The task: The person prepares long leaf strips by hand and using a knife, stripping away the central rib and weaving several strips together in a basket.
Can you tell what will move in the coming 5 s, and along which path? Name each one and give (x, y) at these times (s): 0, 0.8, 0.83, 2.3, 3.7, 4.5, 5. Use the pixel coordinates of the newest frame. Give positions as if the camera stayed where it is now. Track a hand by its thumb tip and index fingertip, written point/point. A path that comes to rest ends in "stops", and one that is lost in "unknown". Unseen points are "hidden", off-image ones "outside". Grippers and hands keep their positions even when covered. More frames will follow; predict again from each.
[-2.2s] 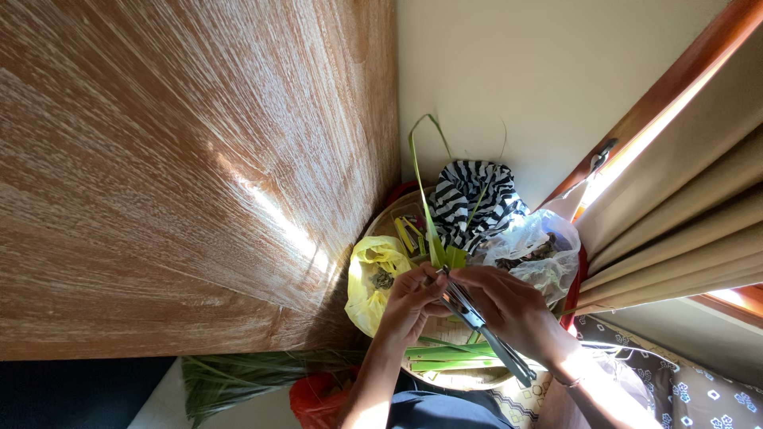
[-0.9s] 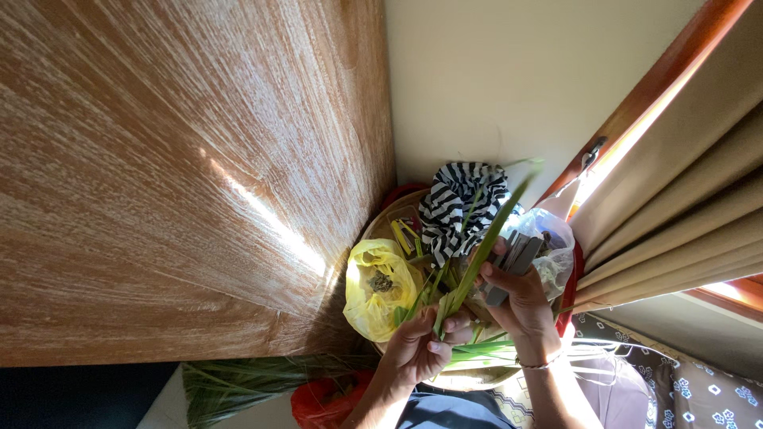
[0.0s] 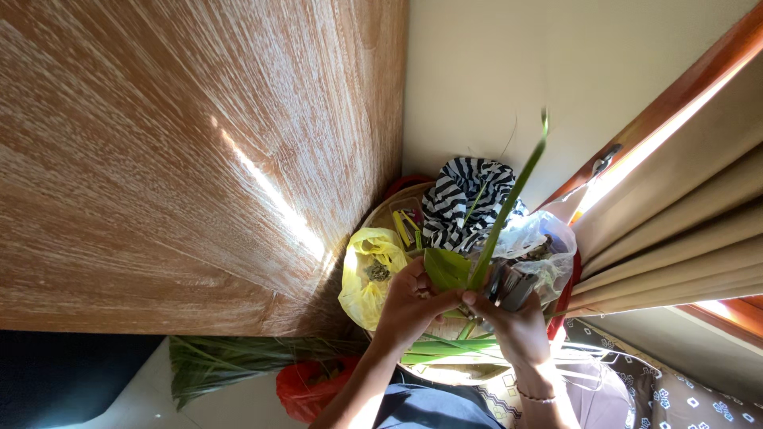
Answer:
grey metal stapler: (510, 287) (479, 315) (479, 316) (476, 308) (445, 338) (487, 322) (505, 314)
long green leaf strip: (475, 272) (473, 280) (473, 280) (452, 274) (414, 311) hidden hidden
long green leaf strip: hidden hidden hidden hidden hidden (436, 248) (435, 225)
left hand: (460, 294)/(451, 273) (466, 293)/(465, 284) (466, 293)/(465, 285) (457, 292)/(452, 286) (415, 341)/(420, 340) (441, 282)/(438, 279) (463, 297)/(455, 278)
right hand: (469, 299)/(475, 290) (463, 322)/(458, 305) (462, 322)/(458, 307) (483, 324)/(467, 301) (453, 343)/(444, 330) (459, 315)/(473, 300) (472, 310)/(478, 295)

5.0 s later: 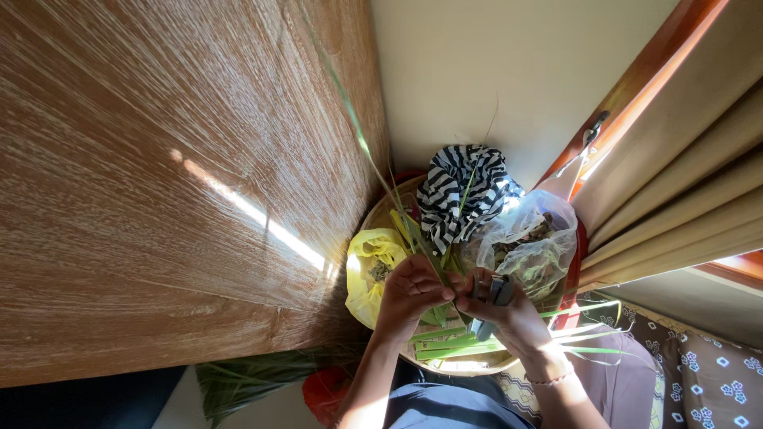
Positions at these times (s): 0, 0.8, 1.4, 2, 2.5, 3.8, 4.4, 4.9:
grey metal stapler: (492, 304) (505, 299) (481, 304) (481, 282) (484, 298) (489, 290) (460, 298) (494, 303)
long green leaf strip: (411, 226) (403, 249) (424, 259) (445, 254) (447, 259) (453, 266) (447, 272) (455, 276)
right hand: (459, 305)/(464, 289) (472, 302)/(485, 276) (460, 287)/(467, 286) (470, 286)/(467, 274) (476, 274)/(461, 272) (458, 303)/(475, 273) (459, 304)/(451, 299) (482, 283)/(483, 280)

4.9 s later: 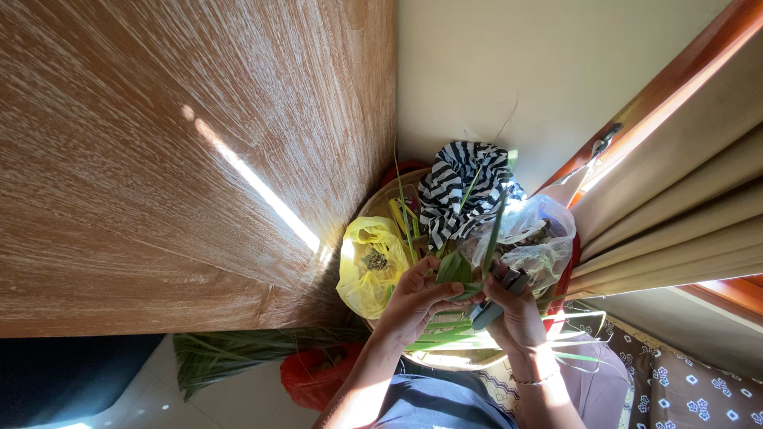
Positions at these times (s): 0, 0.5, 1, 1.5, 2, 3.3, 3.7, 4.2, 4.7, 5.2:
grey metal stapler: (497, 300) (497, 294) (475, 319) (466, 333) (474, 319) (500, 311) (506, 312) (507, 295) (495, 304) (501, 299)
long green leaf strip: (463, 269) (454, 280) (453, 295) (415, 294) (416, 292) hidden hidden hidden hidden hidden
long green leaf strip: hidden hidden hidden hidden (521, 308) (433, 236) (430, 260) (446, 242) (467, 241) (466, 251)
left hand: (456, 288)/(453, 271) (461, 302)/(459, 289) (457, 306)/(455, 298) (415, 314)/(405, 288) (456, 329)/(463, 318) (455, 282)/(447, 256) (456, 278)/(453, 266) (462, 294)/(467, 290) (457, 286)/(457, 282) (456, 286)/(459, 271)
right hand: (488, 280)/(489, 277) (462, 304)/(476, 289) (458, 321)/(457, 310) (464, 346)/(467, 333) (479, 319)/(473, 305) (465, 314)/(479, 299) (488, 294)/(507, 281) (475, 306)/(488, 290) (475, 311)/(477, 282) (523, 280)/(484, 261)

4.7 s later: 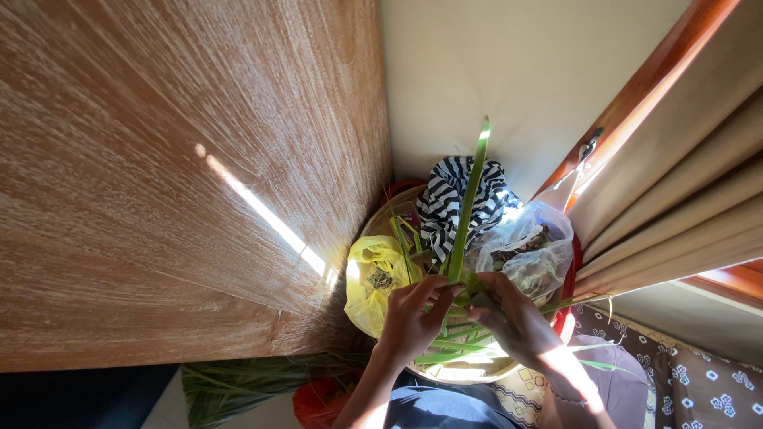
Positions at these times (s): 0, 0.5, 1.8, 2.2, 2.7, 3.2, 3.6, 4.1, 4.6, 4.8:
grey metal stapler: (491, 305) (496, 299) (478, 295) (501, 324) (591, 382) (612, 392) (561, 365) (488, 337) (463, 335) (487, 323)
long green leaf strip: (459, 248) (458, 257) (464, 259) (494, 284) (559, 343) (559, 339) (545, 327) (451, 303) (416, 309) hidden
long green leaf strip: hidden hidden hidden hidden hidden hidden hidden hidden (511, 324) (483, 281)
left hand: (454, 291)/(453, 287) (452, 292)/(454, 277) (455, 282)/(455, 278) (482, 298)/(483, 288) (544, 352)/(551, 331) (551, 354)/(556, 337) (552, 341)/(547, 323) (460, 308)/(451, 294) (451, 342)/(456, 322) (454, 320)/(453, 320)
right hand: (473, 314)/(473, 286) (514, 279)/(477, 265) (480, 304)/(468, 277) (480, 323)/(476, 298) (582, 364)/(579, 354) (584, 379)/(594, 377) (550, 388)/(563, 357) (491, 323)/(478, 332) (468, 335)/(460, 320) (476, 311)/(482, 303)

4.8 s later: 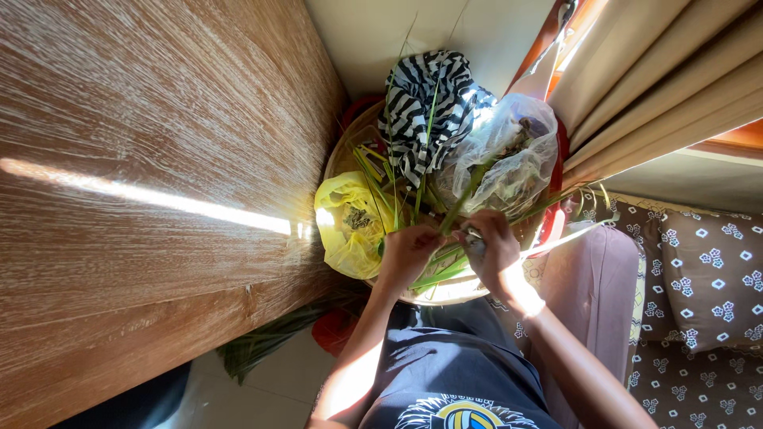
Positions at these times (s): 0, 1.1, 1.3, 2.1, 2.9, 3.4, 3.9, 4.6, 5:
grey metal stapler: (473, 242) (473, 228) (464, 220) (474, 210) (469, 222) (465, 194) (452, 214) (466, 204) (475, 200)
long green leaf strip: (465, 197) (331, 121) (320, 127) (327, 133) (338, 215) (410, 182) (414, 180) (436, 173) (432, 187)
left hand: (441, 243)/(440, 243) (417, 226)/(411, 205) (412, 222)/(405, 201) (415, 215)/(411, 203) (405, 205)/(396, 193) (416, 215)/(415, 209) (417, 218)/(420, 212) (418, 221)/(415, 201) (418, 212)/(414, 199)
right hand: (461, 231)/(465, 222) (432, 242)/(440, 225) (426, 233)/(437, 213) (433, 226)/(445, 202) (431, 215)/(445, 206) (442, 213)/(447, 177) (434, 230)/(429, 209) (440, 184)/(437, 166) (437, 222)/(437, 206)

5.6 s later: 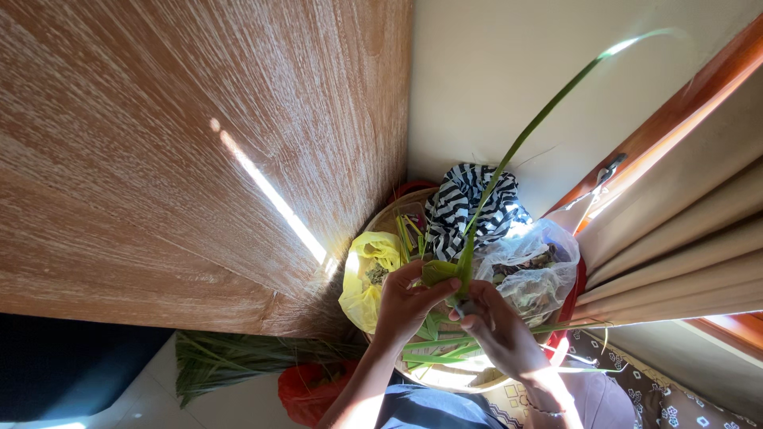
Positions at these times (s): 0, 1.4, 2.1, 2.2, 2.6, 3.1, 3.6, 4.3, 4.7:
grey metal stapler: (467, 310) (501, 300) (466, 323) (461, 328) (454, 343) (505, 318) (500, 328) (511, 324) (510, 327)
long green leaf strip: (459, 265) (458, 274) (449, 295) (440, 307) (431, 318) hidden hidden hidden hidden
long green leaf strip: hidden hidden hidden hidden hidden (462, 273) (441, 220) (415, 209) (413, 211)
left hand: (453, 287)/(454, 278) (461, 300)/(456, 287) (449, 307)/(444, 295) (444, 318)/(435, 307) (424, 327)/(418, 303) (464, 311)/(465, 313) (459, 293)/(461, 267) (467, 301)/(465, 280) (469, 300)/(466, 277)
right hand: (468, 325)/(460, 295) (467, 302)/(479, 291) (462, 327)/(453, 317) (458, 331)/(455, 330) (463, 347)/(452, 336) (491, 307)/(502, 299) (465, 331)/(467, 321) (468, 323)/(481, 315) (473, 319)/(485, 308)

